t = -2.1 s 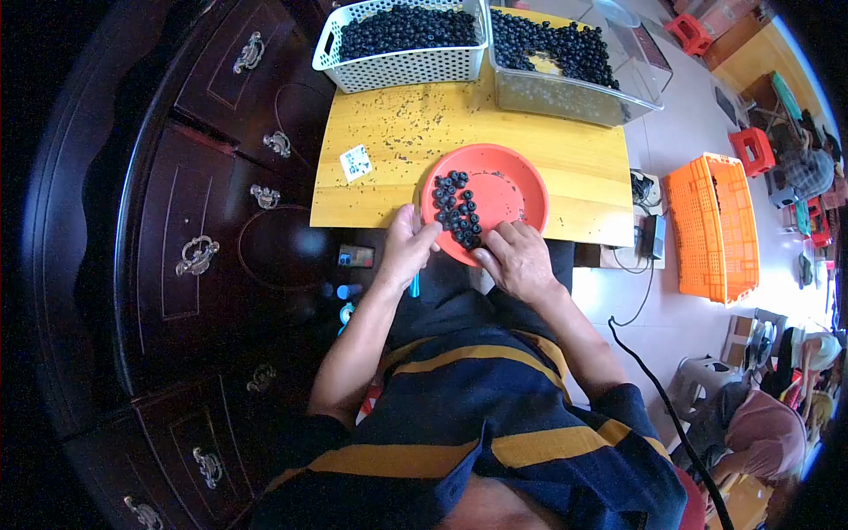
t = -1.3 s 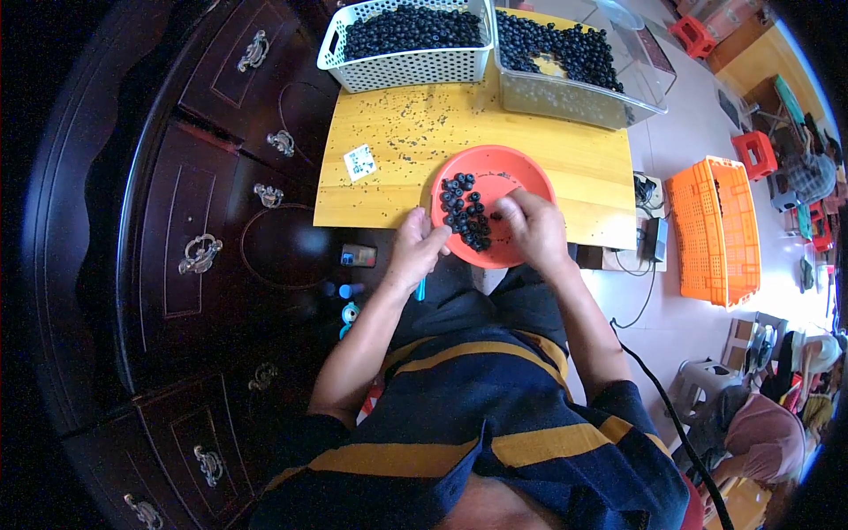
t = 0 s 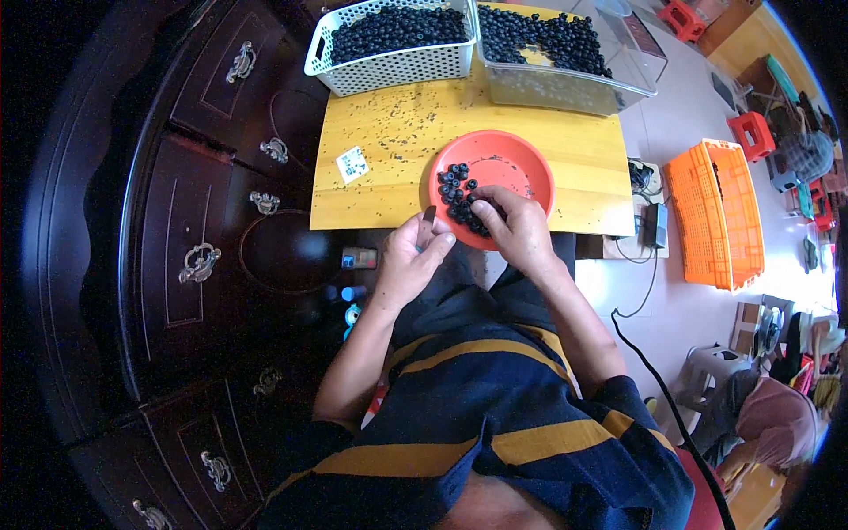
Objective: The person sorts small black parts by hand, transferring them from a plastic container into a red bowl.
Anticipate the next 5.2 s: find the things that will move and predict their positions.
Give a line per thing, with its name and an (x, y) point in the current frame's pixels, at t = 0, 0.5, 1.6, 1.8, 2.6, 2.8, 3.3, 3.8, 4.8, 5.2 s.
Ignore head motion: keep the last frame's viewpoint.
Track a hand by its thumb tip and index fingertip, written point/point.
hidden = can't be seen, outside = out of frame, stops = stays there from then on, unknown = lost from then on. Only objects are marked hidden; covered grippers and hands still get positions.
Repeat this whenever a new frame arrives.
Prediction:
small knife with blue handle: (423, 236) (449, 245) (438, 249) (433, 255) (434, 267) (443, 249) (451, 252) (453, 251) (453, 241) (455, 240)
handful of small black parts: (510, 223) (503, 225) (494, 261) hidden hidden hidden hidden hidden hidden hidden
small black round part: hidden hidden (467, 230) (469, 237) (476, 236) (477, 238) (471, 253) (469, 248) (469, 241) (472, 240)
left hand: (449, 237)/(444, 233) (476, 239)/(473, 224) (465, 240)/(462, 224) (465, 247)/(468, 223) (469, 249)/(457, 244) (486, 259)/(453, 235) (484, 266)/(452, 241) (485, 259)/(449, 242) (487, 255)/(450, 235) (489, 252)/(453, 233)
right hand: (478, 204)/(482, 196) (514, 194)/(482, 188) (482, 228)/(469, 235) (483, 236)/(468, 241) (492, 223)/(480, 234) (493, 224)/(477, 239) (481, 235)/(473, 248) (482, 233)/(476, 243) (484, 233)/(480, 239) (488, 227)/(482, 235)

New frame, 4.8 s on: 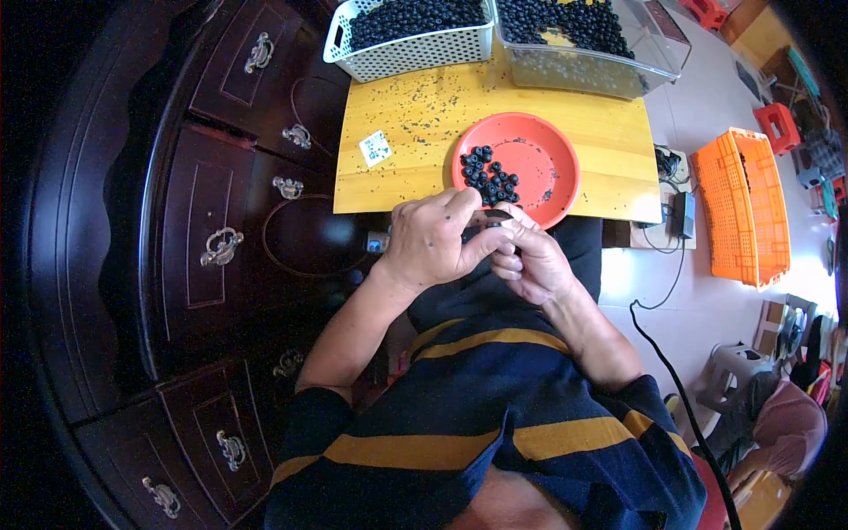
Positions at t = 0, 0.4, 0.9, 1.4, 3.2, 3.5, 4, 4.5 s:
small knife with blue handle: (474, 221) (477, 221) (464, 189) (424, 102) (479, 229) (475, 228) (470, 229) (463, 228)
small black round part: (492, 223) (494, 221) (467, 200) hidden hidden hidden hidden hidden
left hand: (509, 236)/(472, 215) (512, 234)/(475, 214) (475, 213)/(454, 202) (444, 126)/(427, 107) (508, 236)/(502, 206) (502, 230)/(501, 209) (501, 234)/(505, 211) (503, 223)/(491, 214)
right hand: (507, 214)/(503, 220) (510, 208)/(505, 216) (517, 200)/(490, 203) (537, 184)/(499, 183) (513, 204)/(492, 214) (519, 206)/(492, 218) (517, 212)/(507, 225) (525, 203)/(510, 213)

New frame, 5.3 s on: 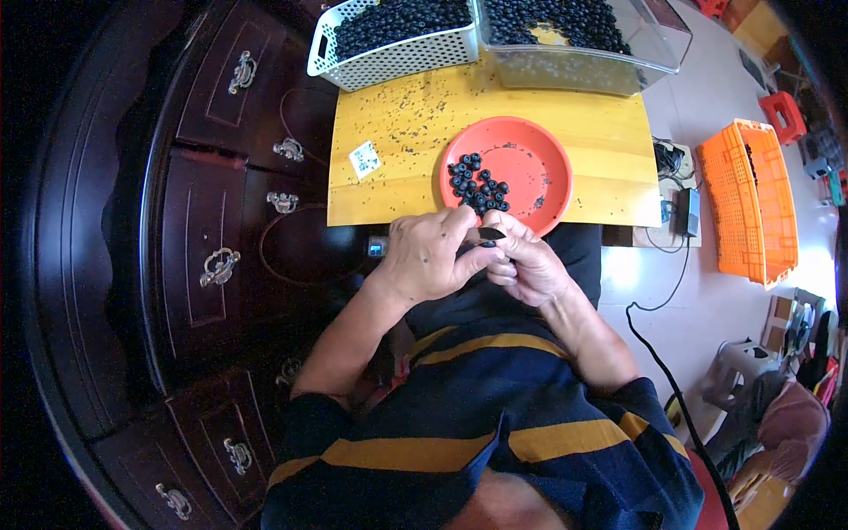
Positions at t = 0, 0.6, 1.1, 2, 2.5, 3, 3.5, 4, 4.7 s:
small knife with blue handle: (474, 236) (465, 227) (370, 57) (497, 271) (471, 245) (460, 239) (437, 245) (465, 228) (454, 229)
small black round part: (488, 244) (492, 224) hidden hidden hidden hidden hidden hidden hidden
left hand: (498, 253)/(465, 231) (489, 230)/(473, 212) (407, 84)/(380, 59) (507, 278)/(506, 254) (488, 255)/(487, 228) (487, 244)/(483, 224) (475, 226)/(481, 220) (496, 241)/(464, 225) (490, 239)/(473, 220)
right hand: (503, 223)/(497, 233) (500, 207)/(487, 218) (521, 192)/(488, 195) (507, 220)/(475, 220) (503, 229)/(491, 236) (496, 222)/(494, 236) (501, 217)/(488, 233) (498, 218)/(492, 224) (502, 215)/(493, 223)

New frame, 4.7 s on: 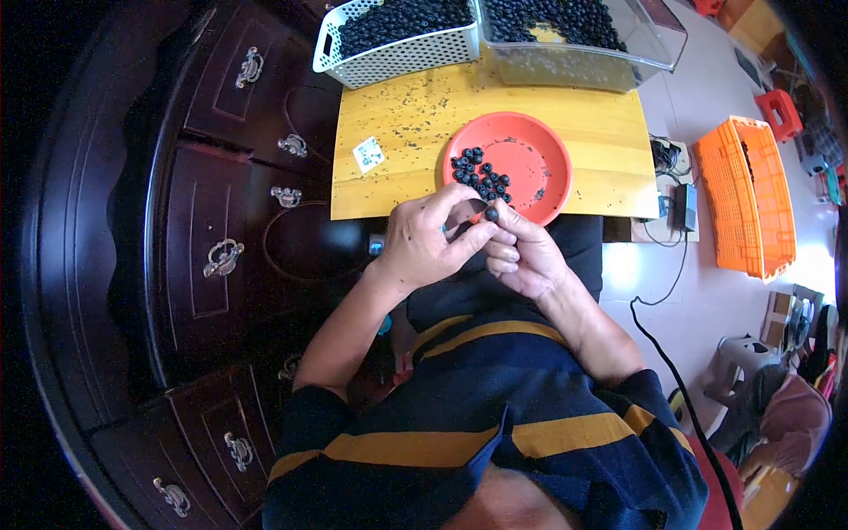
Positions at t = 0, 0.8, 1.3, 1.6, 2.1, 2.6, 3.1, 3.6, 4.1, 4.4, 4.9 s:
small knife with blue handle: (458, 217) (405, 115) (486, 246) (487, 254) (475, 248) (444, 239) (458, 249) (463, 241) (459, 241) (451, 244) (463, 239)
left hand: (494, 227)/(477, 208) (431, 134)/(415, 108) (491, 251)/(491, 236) (487, 264)/(491, 245) (484, 250)/(482, 228) (479, 250)/(484, 237) (498, 254)/(472, 227) (500, 256)/(462, 237) (493, 254)/(467, 232) (485, 250)/(472, 220) (477, 243)/(475, 222)
right hand: (504, 204)/(495, 212) (524, 193)/(490, 193) (507, 210)/(473, 206) (504, 215)/(473, 210) (498, 233)/(491, 238) (496, 232)/(487, 243) (503, 225)/(485, 235) (495, 230)/(478, 230) (492, 224)/(482, 236) stops

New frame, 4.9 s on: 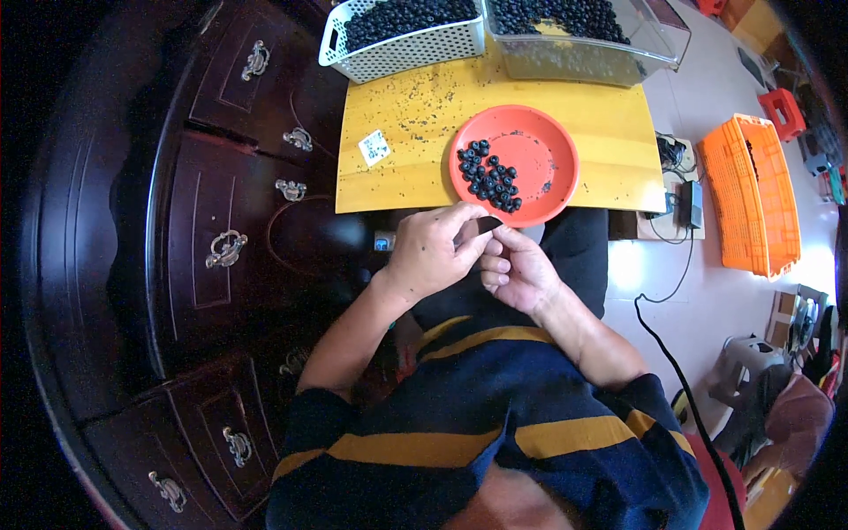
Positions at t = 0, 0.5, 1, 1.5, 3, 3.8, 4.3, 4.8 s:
small knife with blue handle: (470, 231) (407, 69) (511, 243) (476, 208) (433, 236) (464, 238) (457, 226) (466, 225)
small black round part: hidden (511, 251) hidden hidden hidden (499, 216) (495, 215) hidden
left hand: (484, 234)/(483, 213) (434, 88)/(416, 59) (517, 248)/(514, 228) (500, 214)/(489, 198) (502, 226)/(498, 214) (498, 220)/(496, 207) (500, 226)/(481, 204) (499, 237)/(473, 215)
right hand: (499, 216)/(489, 231) (516, 206)/(482, 209) (523, 195)/(491, 195) (529, 199)/(521, 200) (513, 216)/(500, 223) (513, 206)/(499, 210) (510, 204)/(499, 216) (488, 222)/(482, 228)

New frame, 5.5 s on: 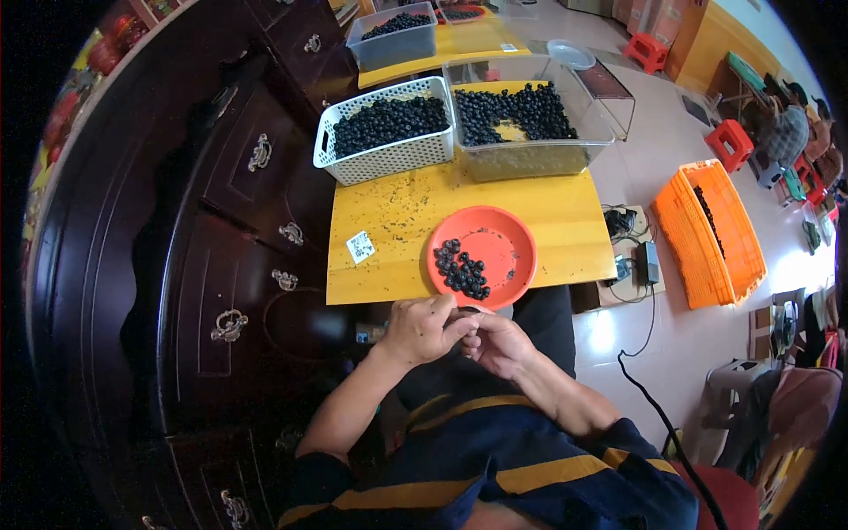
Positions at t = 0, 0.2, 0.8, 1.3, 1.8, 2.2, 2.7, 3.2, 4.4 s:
small knife with blue handle: (454, 313) (455, 317) (445, 313) (429, 308) (368, 196) (389, 228) (420, 278) stops
left hand: (478, 323)/(450, 313) (478, 326)/(448, 315) (470, 317)/(452, 302) (459, 310)/(455, 286) (391, 204)/(374, 200) (411, 239)/(395, 230) (436, 272)/(434, 258) (437, 274)/(440, 258) (436, 275)/(441, 261)
right hand: (464, 317)/(453, 312) (468, 310)/(461, 311) (466, 306)/(455, 309) (476, 283)/(458, 298) (464, 295)/(465, 279) (460, 295)/(460, 264) (457, 295)/(455, 265) (479, 291)/(472, 273) (480, 296)/(482, 286)

